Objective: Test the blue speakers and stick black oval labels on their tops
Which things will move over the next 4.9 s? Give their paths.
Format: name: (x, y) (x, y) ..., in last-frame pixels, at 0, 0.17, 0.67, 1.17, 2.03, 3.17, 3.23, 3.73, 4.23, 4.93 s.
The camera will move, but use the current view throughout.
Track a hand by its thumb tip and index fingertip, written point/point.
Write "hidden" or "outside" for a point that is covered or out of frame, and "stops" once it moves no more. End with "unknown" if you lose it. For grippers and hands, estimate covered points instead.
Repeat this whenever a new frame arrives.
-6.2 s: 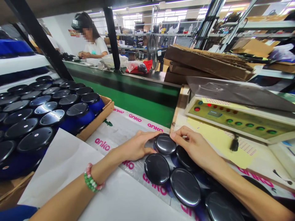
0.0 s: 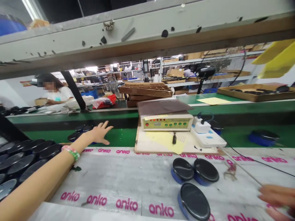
blue speaker with black top: (183, 171) (183, 171) (142, 147) (102, 132) hidden hidden hidden hidden hidden hidden
blue speaker with black top: (206, 172) (206, 172) (203, 173) (156, 149) hidden hidden hidden hidden hidden hidden
blue speaker with black top: (194, 202) (194, 202) (144, 157) hidden hidden hidden hidden hidden hidden hidden
blue speaker with black top: hidden hidden hidden hidden hidden (268, 139) (268, 139) (219, 126) outside outside
left hand: (110, 145)/(116, 129) (157, 190)/(167, 157) (144, 173)/(144, 150) (104, 143)/(107, 132) (110, 135)/(114, 127) unknown

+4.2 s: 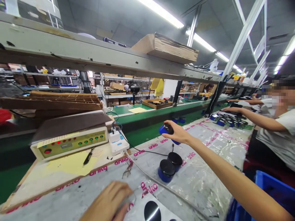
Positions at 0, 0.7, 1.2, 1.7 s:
blue speaker with black top: (168, 131) (155, 148) (155, 156) (155, 156)
left hand: (129, 190)/(136, 183) (145, 144)/(142, 142) (146, 149)/(143, 147) (142, 151)/(144, 150)
right hand: (162, 132)/(162, 123) (157, 157)/(149, 144) (158, 144)/(154, 139) (175, 120)/(179, 117)

